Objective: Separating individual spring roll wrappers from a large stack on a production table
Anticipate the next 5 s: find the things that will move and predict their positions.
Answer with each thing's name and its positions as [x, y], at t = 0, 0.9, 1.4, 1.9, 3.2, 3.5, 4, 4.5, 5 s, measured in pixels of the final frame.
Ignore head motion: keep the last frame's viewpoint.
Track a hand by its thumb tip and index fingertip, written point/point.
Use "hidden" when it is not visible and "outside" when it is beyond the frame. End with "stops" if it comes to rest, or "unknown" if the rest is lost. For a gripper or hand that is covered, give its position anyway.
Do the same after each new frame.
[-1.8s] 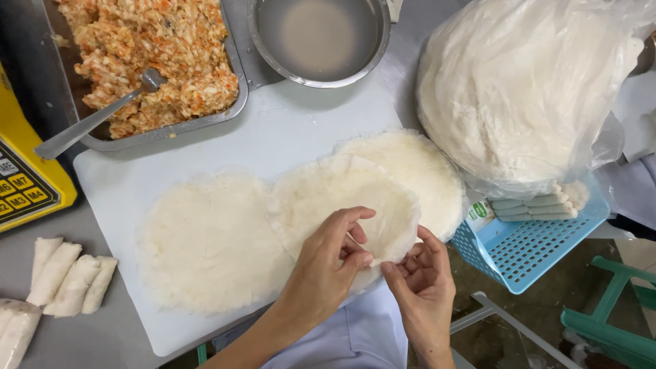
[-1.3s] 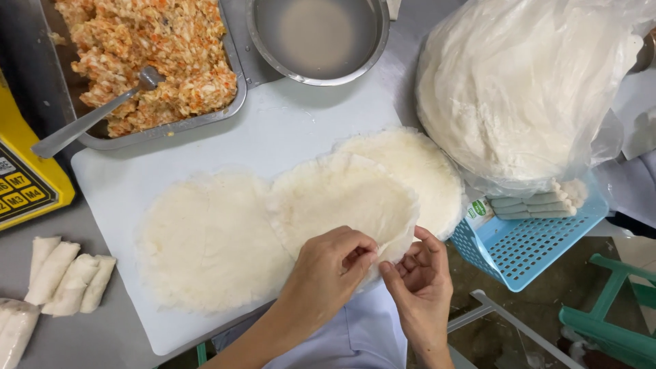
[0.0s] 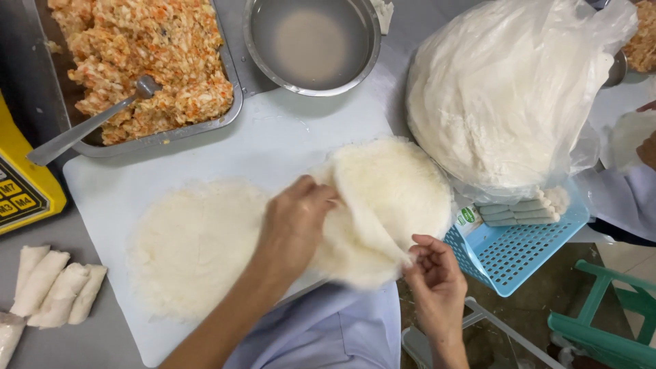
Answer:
thin bunch of round wrappers: [377, 210] [411, 220] [470, 264] [391, 225] [367, 196] [392, 213] [402, 218] [524, 279] [374, 204]
single round wrapper: [343, 231] [333, 214] [313, 222] [79, 175] [232, 249] [232, 249] [232, 249] [232, 249] hidden
single round wrapper: hidden hidden hidden hidden hidden [371, 225] [384, 222] [119, 210] [211, 249]
left hand: [334, 214]/[346, 211] [308, 175]/[301, 184] [230, 158]/[257, 159] [152, 212]/[146, 204] [411, 242]/[403, 246] [351, 200]/[351, 192] [393, 213]/[375, 216] [36, 165]/[74, 178] [293, 279]/[281, 246]
right hand: [405, 265]/[412, 240] [465, 230]/[461, 219] [540, 242]/[485, 220] [471, 220]/[456, 196] [420, 244]/[421, 230] [441, 235]/[440, 235] [426, 234]/[419, 239] [532, 253]/[576, 249] [423, 220]/[436, 223]

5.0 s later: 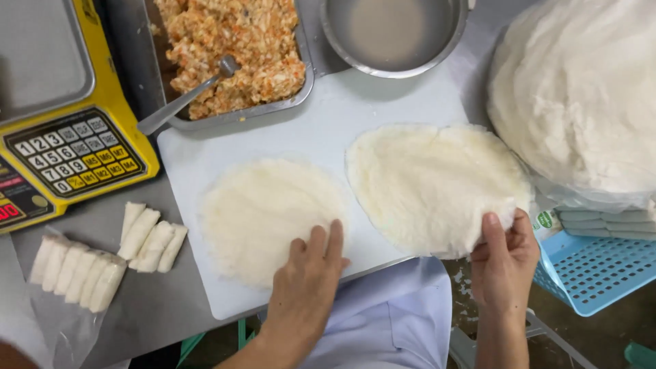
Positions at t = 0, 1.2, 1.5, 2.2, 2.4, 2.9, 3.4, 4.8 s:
thin bunch of round wrappers: [436, 193] [436, 178] [408, 185] [416, 182] [418, 179] [413, 178] [405, 180] [439, 191]
left hand: [345, 260]/[335, 225] [476, 239]/[490, 237] [456, 238]/[469, 240] [474, 247]/[468, 233] [472, 248]/[469, 240] [455, 230]/[452, 247] [443, 225]/[444, 240] [426, 213]/[426, 217]
right hand: [492, 215]/[507, 220] [516, 225]/[501, 236] [485, 232]/[479, 217] [484, 233]/[478, 231] [483, 231]/[481, 233] [472, 236]/[470, 234] [460, 234]/[462, 228] [499, 243]/[499, 207]

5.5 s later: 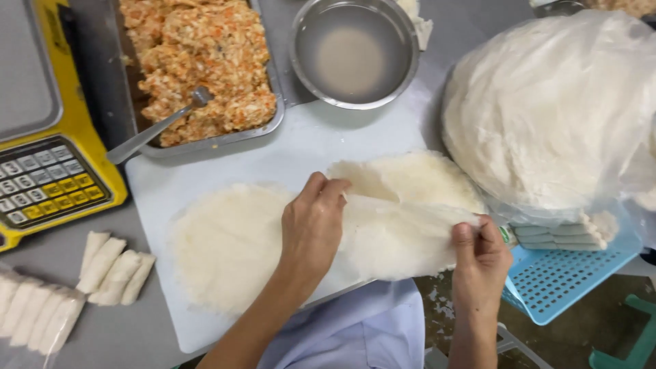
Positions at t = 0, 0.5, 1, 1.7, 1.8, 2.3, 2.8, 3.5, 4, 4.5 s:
thin bunch of round wrappers: [415, 225] [474, 223] [488, 276] [394, 203] [389, 197] [386, 195] [383, 192] [388, 194] stops
single round wrapper: [369, 234] [370, 221] [102, 170] [249, 245] stops
left hand: [340, 205]/[357, 188] [335, 176]/[341, 185] [148, 194]/[155, 186] [390, 269]/[389, 250] [421, 262]/[419, 238] [432, 249]/[431, 235] [416, 221]/[414, 230] [431, 245]/[421, 246] [420, 233]/[424, 240] [409, 213]/[404, 224]
right hand: [457, 224]/[452, 229] [529, 228]/[492, 202] [570, 258]/[551, 221] [455, 239]/[451, 235] [444, 240]/[442, 235] [446, 235]/[441, 236] [442, 238]/[437, 243] [441, 231]/[443, 232] [437, 237]/[441, 233] [441, 237]/[444, 236]

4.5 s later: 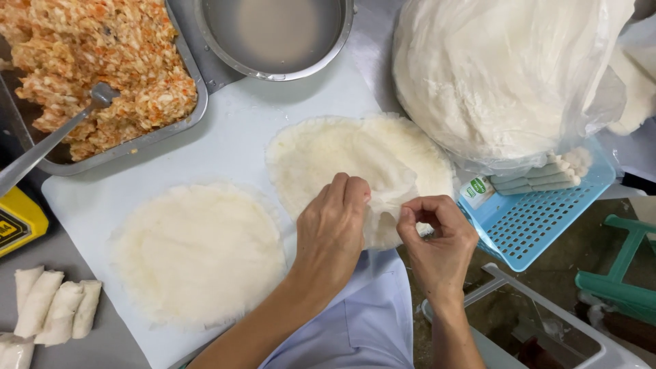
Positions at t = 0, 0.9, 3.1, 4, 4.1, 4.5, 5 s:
thin bunch of round wrappers: [343, 174] [340, 177] [533, 253] [354, 192] [351, 193] [347, 185] [347, 187]
single round wrapper: [379, 179] [367, 182] hidden [195, 255] [195, 253] [199, 257] [199, 257]
left hand: [362, 191]/[360, 204] [342, 193]/[355, 175] unknown
right hand: [404, 209]/[406, 208] [401, 224]/[428, 204] [561, 220]/[533, 225] [420, 218]/[428, 193] [418, 221]/[431, 192] [410, 219]/[429, 193] [406, 222]/[430, 205]

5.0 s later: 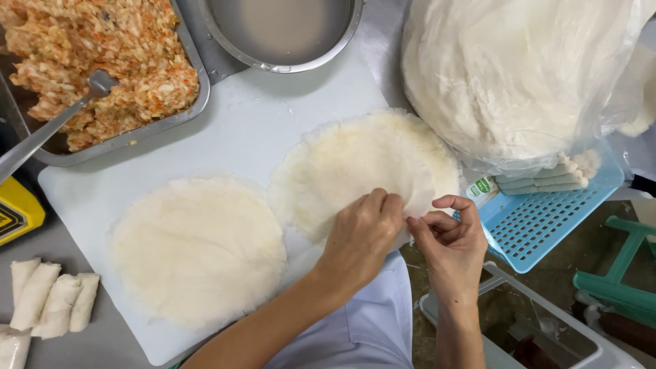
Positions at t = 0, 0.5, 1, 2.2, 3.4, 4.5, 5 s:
thin bunch of round wrappers: [351, 182] [350, 184] [353, 183] [349, 181] [334, 192] [324, 205] [311, 248]
left hand: [391, 209]/[389, 216] [390, 213]/[390, 223] [382, 210]/[388, 218] [391, 203]/[388, 213] [339, 206]/[342, 220] [331, 214]/[329, 216] [290, 232]/[280, 191]
right hand: [410, 220]/[435, 203] [412, 217]/[440, 204] [427, 194]/[447, 171] [421, 201]/[414, 186] [405, 204]/[396, 192] [368, 217]/[375, 202] [332, 216]/[335, 202]

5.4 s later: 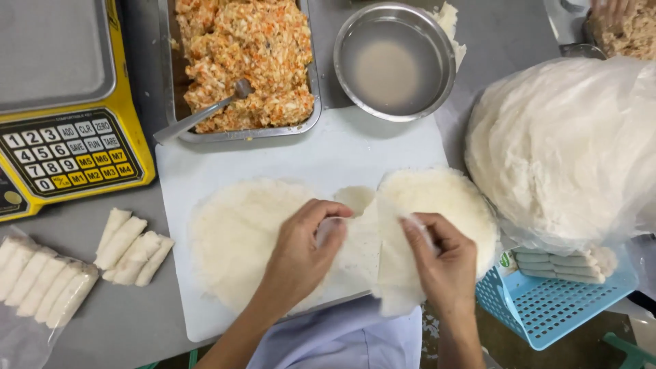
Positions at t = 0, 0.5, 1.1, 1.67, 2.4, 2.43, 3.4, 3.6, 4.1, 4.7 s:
thin bunch of round wrappers: [395, 251] [382, 260] [376, 234] [406, 221] [442, 213] [441, 212] [445, 246] [344, 348] [266, 250] [266, 250]
thick stack of round wrappers: [441, 215] [441, 215] [441, 215] [441, 215] [441, 215] [441, 215] [441, 215] [441, 215] [441, 215] [415, 241]
single round wrapper: [351, 241] [355, 262] [348, 245] [354, 235] [359, 222] [359, 222] [262, 244] [262, 244] hidden hidden
left hand: [344, 228]/[348, 218] [355, 230]/[357, 229] [346, 204]/[344, 210] [332, 198]/[340, 187] [346, 193]/[341, 199] [353, 196]/[347, 206] [352, 310]/[345, 276] [325, 346]/[346, 272] [198, 228]/[177, 189] [345, 242]/[322, 182]
right hand: [404, 226]/[402, 220] [405, 226]/[405, 223] [398, 212]/[398, 212] [420, 209]/[424, 194] [461, 203]/[466, 229] [464, 204]/[465, 224] [476, 263]/[459, 255] [336, 278]/[337, 284] [375, 193]/[386, 158] [438, 211]/[446, 205]

